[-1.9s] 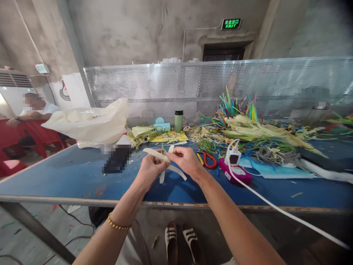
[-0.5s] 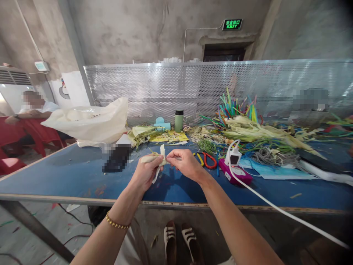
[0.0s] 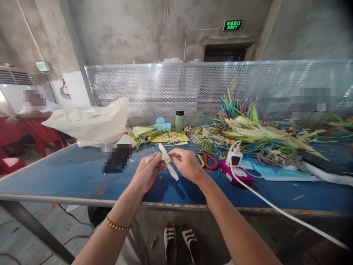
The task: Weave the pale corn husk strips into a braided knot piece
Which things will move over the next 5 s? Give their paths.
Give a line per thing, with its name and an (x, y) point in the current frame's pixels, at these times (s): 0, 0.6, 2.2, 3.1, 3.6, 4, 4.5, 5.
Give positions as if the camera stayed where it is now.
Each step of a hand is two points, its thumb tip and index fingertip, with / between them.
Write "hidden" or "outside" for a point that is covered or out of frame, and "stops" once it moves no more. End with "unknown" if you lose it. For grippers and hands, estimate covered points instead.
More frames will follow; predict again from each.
pale corn husk strip knot: (166, 158) (167, 160) (162, 154) (167, 151) (160, 139) (166, 138) (171, 143) (172, 141)
left hand: (165, 155)/(167, 158) (168, 165)/(169, 153) (163, 157)/(160, 155) (167, 153)/(168, 157) (161, 145)/(161, 139) (167, 137)/(167, 145) (172, 143)/(167, 148) (172, 139)/(164, 146)
right hand: (174, 156)/(167, 157) (169, 154)/(170, 160) (173, 157)/(177, 162) (170, 153)/(172, 155) (162, 143)/(165, 146) (165, 141)/(168, 145) (171, 140)/(175, 144) (176, 138)/(180, 145)

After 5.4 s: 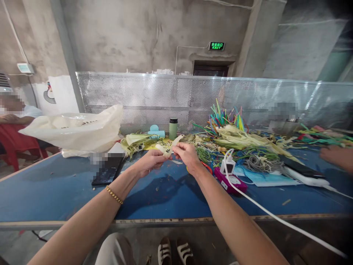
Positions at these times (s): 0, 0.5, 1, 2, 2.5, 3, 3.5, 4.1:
pale corn husk strip knot: (169, 153) (167, 152) (165, 152) (166, 152) (169, 153) (170, 157) (172, 160) (163, 151)
left hand: (172, 157)/(172, 161) (169, 152)/(168, 159) (167, 149)/(169, 152) (165, 150)/(160, 156) (170, 154)/(166, 160) (174, 157)/(169, 170) (173, 155)/(173, 168) (166, 153)/(168, 152)
right hand: (173, 147)/(175, 152) (169, 152)/(170, 157) (166, 156)/(169, 158) (169, 153)/(172, 156) (177, 145)/(176, 151) (167, 153)/(171, 156) (170, 151)/(172, 155) (168, 152)/(168, 158)

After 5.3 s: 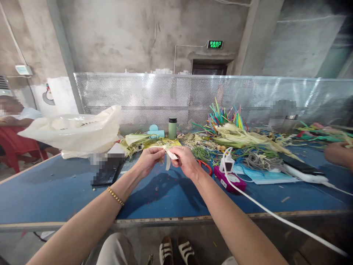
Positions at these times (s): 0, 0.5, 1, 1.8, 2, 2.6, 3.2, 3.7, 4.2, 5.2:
pale corn husk strip knot: (167, 150) (163, 148) (164, 151) (166, 152) (166, 152) (166, 157) (168, 155) (168, 158) (168, 158) (162, 151)
left hand: (167, 152)/(167, 154) (165, 148)/(163, 157) (167, 148)/(160, 161) (169, 153)/(162, 162) (169, 151)/(168, 159) (173, 163)/(168, 168) (171, 156)/(169, 163) (174, 166)/(172, 170) (171, 156)/(172, 167) (162, 149)/(166, 153)
right hand: (168, 150)/(174, 157) (162, 152)/(167, 161) (163, 153)/(169, 162) (168, 145)/(170, 153) (167, 147)/(172, 154) (168, 147)/(173, 157) (169, 151)/(168, 154) (167, 151)/(168, 156) (167, 151)/(168, 155) (163, 155)/(166, 160)

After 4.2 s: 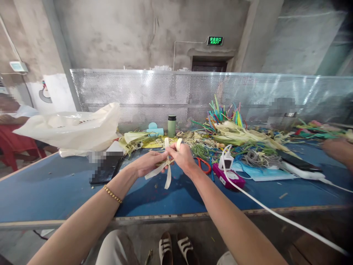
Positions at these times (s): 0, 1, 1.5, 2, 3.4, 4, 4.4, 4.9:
pale corn husk strip knot: (168, 156) (162, 149) (164, 149) (164, 148) (163, 149) (159, 147) (160, 148) (167, 151)
left hand: (171, 154)/(171, 164) (162, 147)/(165, 151) (167, 149)/(165, 154) (166, 148)/(164, 153) (165, 149)/(164, 152) (163, 146)/(160, 150) (162, 146)/(158, 151) (166, 149)/(168, 156)
right hand: (166, 149)/(167, 153) (163, 153)/(165, 158) (167, 151)/(169, 157) (169, 151)/(171, 157) (162, 151)/(164, 158) (163, 155)/(164, 159) (163, 157)/(165, 161) (165, 147)/(170, 152)

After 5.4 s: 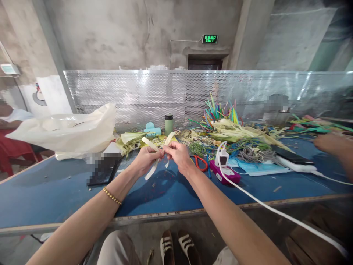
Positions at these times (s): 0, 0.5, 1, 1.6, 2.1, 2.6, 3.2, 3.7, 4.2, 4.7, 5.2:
left hand: (167, 153)/(166, 156) (161, 143)/(165, 151) (168, 154)/(166, 157) (168, 159)/(165, 163) (169, 153)/(165, 158) (171, 159)/(166, 161) (170, 160)/(165, 163) (160, 150)/(159, 151) (164, 151)/(160, 154) (163, 151)/(157, 157) (163, 151)/(161, 154)
right hand: (163, 147)/(168, 152) (165, 145)/(169, 151) (164, 147)/(168, 152) (162, 148)/(165, 153) (164, 146)/(166, 150) (166, 145)/(168, 151) (164, 145)/(167, 151) (162, 149)/(162, 153) (164, 153)/(162, 156) (164, 154)/(163, 158) (164, 154)/(164, 159)

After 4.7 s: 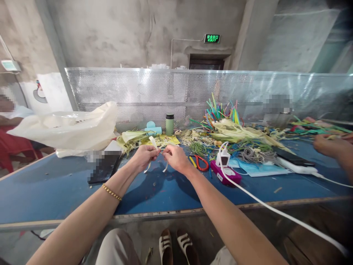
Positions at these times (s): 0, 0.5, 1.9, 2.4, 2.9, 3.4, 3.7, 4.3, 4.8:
left hand: (164, 150)/(158, 156) (164, 150)/(162, 153) (162, 147)/(160, 149) (162, 148)/(158, 149) (160, 147)/(158, 149) (165, 151)/(162, 153) (165, 150)/(161, 154) (166, 159)/(163, 160) (166, 154)/(164, 157)
right hand: (164, 154)/(164, 157) (165, 153)/(165, 158) (156, 154)/(159, 156) (154, 156)/(157, 159) (159, 146)/(163, 156) (163, 147)/(166, 150) stops

